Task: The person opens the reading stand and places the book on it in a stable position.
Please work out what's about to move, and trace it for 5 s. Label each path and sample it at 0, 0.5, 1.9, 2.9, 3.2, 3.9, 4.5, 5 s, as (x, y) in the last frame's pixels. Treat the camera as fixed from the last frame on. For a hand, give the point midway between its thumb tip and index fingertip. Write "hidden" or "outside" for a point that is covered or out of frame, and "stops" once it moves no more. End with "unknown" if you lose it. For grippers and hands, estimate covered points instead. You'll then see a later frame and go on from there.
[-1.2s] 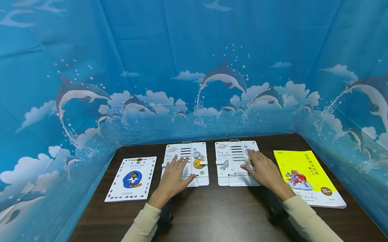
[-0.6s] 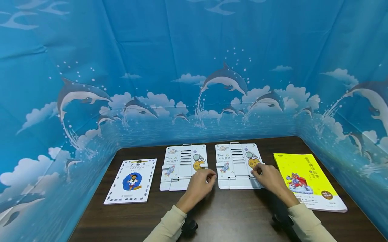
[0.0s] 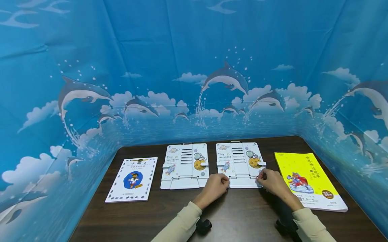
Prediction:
white reading stand with space cartoons: (240, 165) (240, 165) (240, 165) (240, 164) (240, 164) (241, 158) (242, 155) (243, 156)
left hand: (224, 182) (226, 183) (223, 172) (214, 158) (214, 157) (212, 149) (215, 147) (216, 147)
right hand: (254, 181) (254, 182) (255, 171) (257, 159) (257, 158) (259, 151) (262, 145) (263, 148)

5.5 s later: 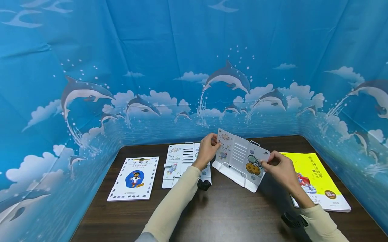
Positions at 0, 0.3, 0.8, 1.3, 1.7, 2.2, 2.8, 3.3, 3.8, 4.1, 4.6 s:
white reading stand with space cartoons: (240, 158) (235, 160) (230, 164) (229, 165) (229, 165) (230, 164) (231, 165) (232, 164) (235, 157) (236, 153) (238, 152)
left hand: (216, 141) (217, 137) (220, 135) (221, 135) (217, 141) (229, 161) (230, 164) (228, 165) (214, 149) (213, 140) (213, 136)
right hand: (259, 163) (249, 169) (231, 175) (225, 176) (225, 176) (225, 176) (232, 134) (228, 127) (249, 127) (256, 130) (260, 131)

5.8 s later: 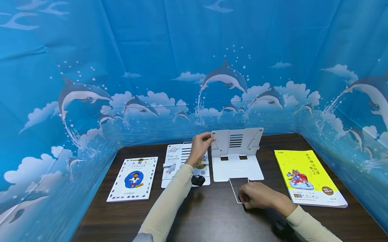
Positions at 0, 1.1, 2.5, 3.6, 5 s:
left hand: (212, 137) (212, 137) (212, 142) (212, 148) (211, 152)
right hand: (239, 203) (239, 180) (240, 169) (240, 169) (263, 145)

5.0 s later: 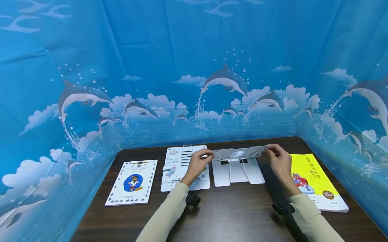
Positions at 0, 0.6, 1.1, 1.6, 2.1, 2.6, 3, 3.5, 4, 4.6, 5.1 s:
left hand: (211, 154) (218, 163) (230, 172) (240, 176) (248, 177) (242, 173) (230, 156) (226, 145) (224, 139) (228, 139) (227, 139)
right hand: (263, 148) (260, 141) (251, 134) (241, 131) (230, 132) (235, 131) (247, 136) (254, 159) (249, 180) stops

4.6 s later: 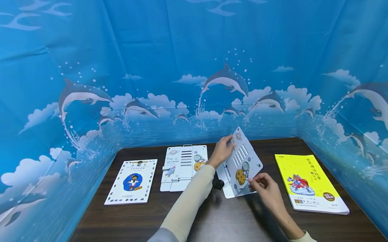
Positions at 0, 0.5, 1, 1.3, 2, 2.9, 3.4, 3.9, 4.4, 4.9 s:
white reading stand with space cartoons: (239, 161) (241, 162) (243, 159) (242, 155) (237, 150) (236, 156) stops
yellow book: (308, 182) (308, 182) (308, 182) (308, 182) (308, 182) (307, 180) (301, 186) (298, 188) (299, 185) (296, 165)
left hand: (229, 139) (227, 140) (220, 140) (214, 142) (210, 144) (223, 153) (252, 182) (269, 189) (269, 190) (263, 169)
right hand: (247, 180) (248, 178) (260, 168) (262, 155) (256, 142) (311, 168) (310, 184) (311, 185) (312, 175) (306, 155)

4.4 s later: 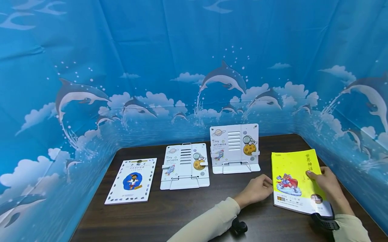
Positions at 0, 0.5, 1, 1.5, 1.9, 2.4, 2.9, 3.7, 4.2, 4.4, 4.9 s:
yellow book: (298, 181) (294, 161) (268, 141) (245, 126) (240, 126) (237, 129) (236, 129) (239, 135) (242, 138) (239, 136) (234, 136)
left hand: (268, 186) (262, 165) (243, 146) (224, 134) (220, 134) (218, 135) (217, 137) (219, 139) (220, 140) (218, 139) (213, 139)
right hand: (310, 171) (304, 151) (278, 139) (258, 142) (252, 138) (250, 140) (249, 141) (251, 148) (252, 147) (251, 144) (248, 141)

